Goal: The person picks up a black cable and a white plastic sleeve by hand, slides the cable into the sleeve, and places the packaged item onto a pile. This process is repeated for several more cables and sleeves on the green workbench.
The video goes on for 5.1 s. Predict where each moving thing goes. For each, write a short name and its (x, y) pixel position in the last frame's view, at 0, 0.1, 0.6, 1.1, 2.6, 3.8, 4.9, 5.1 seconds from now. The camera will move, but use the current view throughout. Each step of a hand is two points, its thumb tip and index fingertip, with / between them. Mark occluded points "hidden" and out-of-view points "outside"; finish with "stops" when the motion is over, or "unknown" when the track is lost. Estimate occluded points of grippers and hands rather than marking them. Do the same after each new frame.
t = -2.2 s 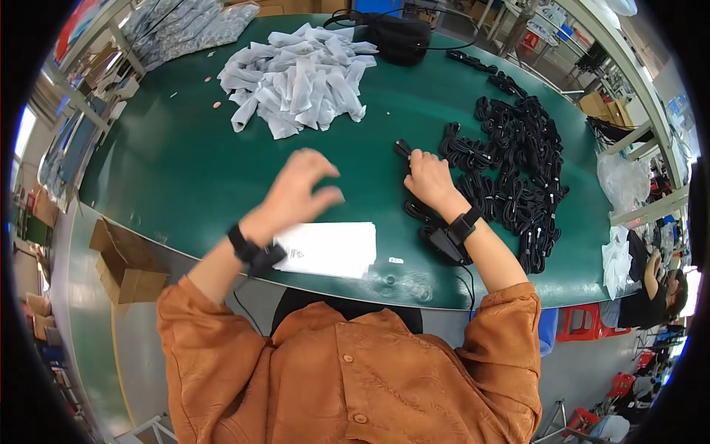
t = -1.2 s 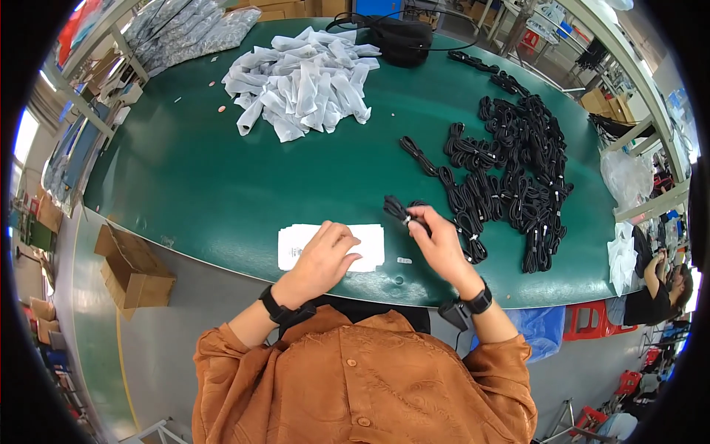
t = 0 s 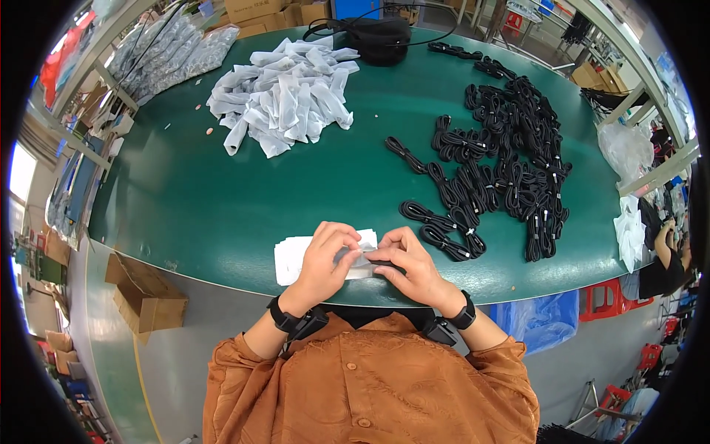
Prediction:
coiled black cable: (444, 243) (444, 243) (439, 241) (386, 263) hidden hidden hidden hidden
coiled black cable: (426, 215) (426, 215) (426, 215) (426, 215) (418, 211) (371, 279) (362, 246) hidden
white plastic sleeve: (351, 260) (348, 254) (309, 160) stops
white plastic sleeve: hidden hidden hidden (350, 264) (316, 185) (296, 181) stops
white plastic sleeve: hidden hidden hidden hidden hidden (346, 278) (357, 253) (335, 209)
left hand: (357, 251)/(353, 249) (352, 242)/(346, 240) (326, 216)/(318, 204) (349, 261)/(346, 259) (285, 169)/(278, 159) (351, 266)/(350, 264) (354, 232)/(354, 236) (307, 176)/(312, 175)
right hand: (379, 268)/(371, 250) (378, 264)/(371, 245) (448, 258)/(452, 239) (400, 271)/(396, 255) (423, 224)/(425, 208) (392, 283)/(380, 270) (375, 269)/(371, 248) (412, 243)/(414, 226)

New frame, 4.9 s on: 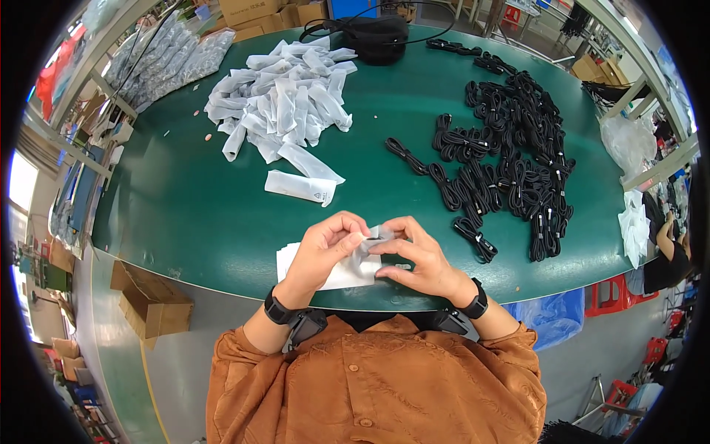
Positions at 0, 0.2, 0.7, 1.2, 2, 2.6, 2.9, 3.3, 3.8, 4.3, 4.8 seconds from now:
coiled black cable: (475, 240) (475, 240) (464, 236) (387, 267) (371, 233) hidden hidden hidden hidden hidden hidden
coiled black cable: (444, 186) (444, 186) (444, 186) (444, 186) (444, 186) (444, 186) (444, 179) (421, 213) (399, 267) (387, 253) hidden
white plastic sleeve: (362, 253) (338, 210) (307, 165) (307, 165) (307, 165) (307, 165) hidden hidden hidden hidden hidden
white plastic sleeve: hidden hidden hidden (357, 268) (352, 241) (365, 212) (294, 166) stops
white plastic sleeve: hidden hidden hidden hidden hidden hidden hidden hidden (367, 266) (362, 257) (301, 180)
left hand: (358, 232)/(358, 235) (309, 177)/(314, 176) (365, 268)/(364, 259) (359, 264)/(356, 262) (358, 228)/(356, 228) (337, 186)/(341, 186) (337, 218)/(329, 205) (374, 263)/(371, 259) (370, 260)/(367, 258) (369, 250)/(365, 248) (342, 240)/(337, 229)
right hand: (380, 268)/(375, 247) (417, 241)/(418, 224) (466, 251)/(473, 236) (408, 275)/(400, 261) (394, 248)/(384, 233) (400, 214)/(399, 201) (451, 190)/(452, 178) (439, 227)/(439, 218) (419, 267)/(412, 258) (389, 260)/(384, 242) (471, 213)/(478, 203)

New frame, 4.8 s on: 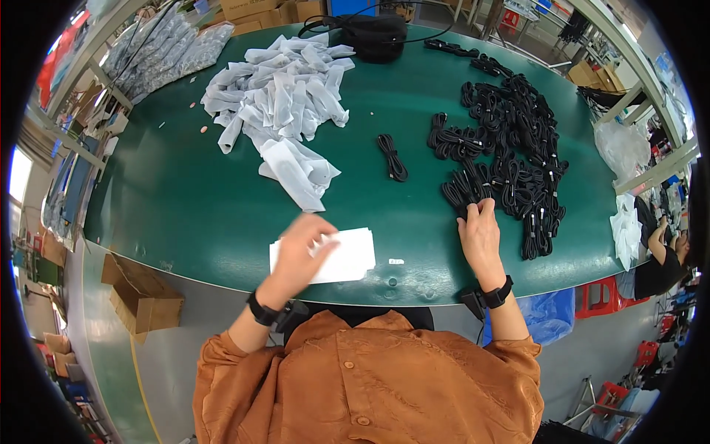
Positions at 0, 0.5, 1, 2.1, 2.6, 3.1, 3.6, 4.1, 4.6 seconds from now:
coiled black cable: (456, 200) (393, 258) (391, 276) (388, 264) (388, 265) (380, 269) hidden hidden hidden
coiled black cable: (392, 158) (392, 158) (392, 158) (392, 158) (392, 158) (392, 158) (392, 158) (407, 161) (397, 260)
white plastic sleeve: (294, 178) (273, 203) stops
white plastic sleeve: hidden hidden (321, 246) (322, 233) (321, 230) (352, 265) (340, 230) (290, 173) (290, 173)
left hand: (333, 238)/(328, 228) (350, 262)/(346, 258) (356, 264)/(356, 262) (348, 255)/(346, 256) (354, 261)/(354, 260) (358, 257)/(355, 256) (324, 208)/(323, 205) (362, 263)/(360, 258) (352, 255)/(350, 254)
right hand: (463, 216)/(469, 205) (409, 266)/(410, 256) (399, 267)/(399, 279) (404, 260)/(389, 278) (400, 258)/(385, 275) (386, 265)/(381, 264) (375, 233)/(382, 211) (408, 183)/(414, 171) (426, 261)/(423, 253)

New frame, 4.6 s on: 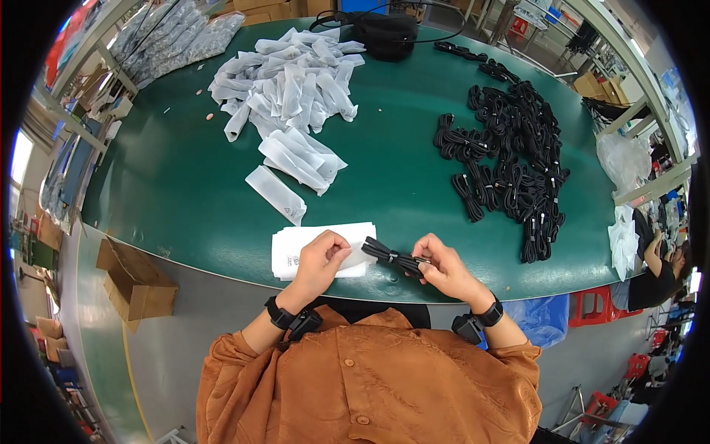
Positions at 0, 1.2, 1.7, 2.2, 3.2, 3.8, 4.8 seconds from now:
coiled black cable: (467, 196) (467, 196) (426, 219) (389, 255) hidden hidden hidden
coiled black cable: hidden hidden (480, 184) (480, 184) (480, 184) (458, 194) (395, 268)
white plastic sleeve: (351, 255) (328, 188) (314, 163) (314, 163) (314, 163) hidden hidden
white plastic sleeve: hidden hidden hidden (351, 256) (345, 232) (295, 184) (295, 184)
left hand: (348, 251)/(346, 250) (301, 167)/(304, 165) (358, 259)/(357, 254) (351, 252)/(350, 249) (333, 206)/(335, 206) (362, 264)/(361, 259) (360, 258)/(357, 256)
right hand: (422, 261)/(419, 254) (412, 210)/(416, 190) (442, 231)/(442, 221) (410, 263)/(403, 251) (380, 251)/(377, 228) (458, 209)/(467, 200) (398, 279)/(401, 263)

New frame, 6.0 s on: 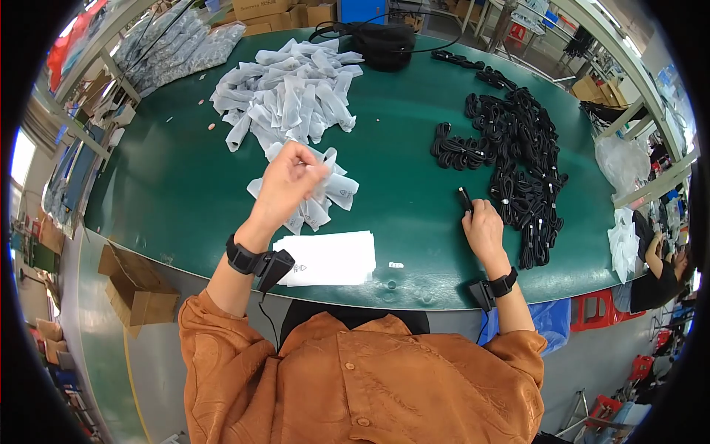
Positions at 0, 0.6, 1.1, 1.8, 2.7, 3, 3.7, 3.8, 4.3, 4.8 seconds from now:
coiled black cable: (467, 203) (458, 202) (411, 230) (381, 264) (386, 262) hidden hidden hidden hidden hidden
white plastic sleeve: (325, 170) (312, 128) (310, 135) (310, 135) (310, 135) (310, 135) (310, 135) (310, 135) (300, 113) hidden
white plastic sleeve: hidden hidden hidden (354, 266) (351, 268) (352, 250) (308, 166) (298, 168) hidden hidden
pile of sleeved cables: (287, 100) (287, 100) (287, 100) (287, 100) (287, 100) (287, 100) (293, 110) (287, 110) (272, 98) (282, 94)
bunch of coiled black cables: (460, 150) (460, 150) (460, 150) (460, 150) (460, 150) (460, 150) (460, 150) (460, 150) (460, 150) (439, 173)
left hand: (322, 164)/(315, 162) (293, 127)/(289, 119) (359, 266)/(355, 259) (356, 265)/(354, 262) (356, 257)/(355, 254) (343, 227)/(346, 227) (304, 228)/(313, 177) (295, 220)/(303, 169) (270, 173)/(269, 127) (262, 200)/(260, 151)
right hand: (470, 212)/(476, 205) (465, 213)/(469, 202) (416, 237)/(417, 217) (402, 273)/(384, 259) (378, 282)/(369, 260) (377, 267)/(379, 235) (325, 219)/(338, 168) (315, 209)/(329, 161) (328, 159)/(337, 127) (386, 185)/(398, 157)

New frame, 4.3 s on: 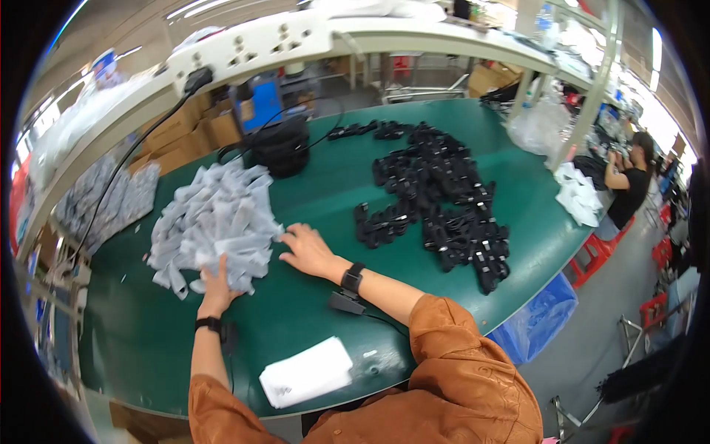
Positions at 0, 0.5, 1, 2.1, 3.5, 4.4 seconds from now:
coiled black cable: hidden hidden (369, 264) (359, 269) (381, 352) (363, 345)
white plastic sleeve: hidden hidden hidden hidden (307, 351) (343, 349)
bunch of coiled black cables: (383, 224) (388, 239) (394, 260) (389, 246) (394, 256) (394, 256)
bunch of coiled black cables: (483, 255) (483, 255) (480, 241) (455, 274) stops
left hand: (240, 296)/(222, 253) (243, 325)/(223, 281) (297, 376)/(289, 342) (357, 355)/(351, 347) (347, 349)/(345, 349) (340, 340)/(336, 340)
right hand: (286, 266)/(282, 233) (347, 268)/(347, 237) (459, 226)/(476, 206) (368, 292)/(365, 277) (407, 352)/(389, 353) (375, 353)/(365, 343)

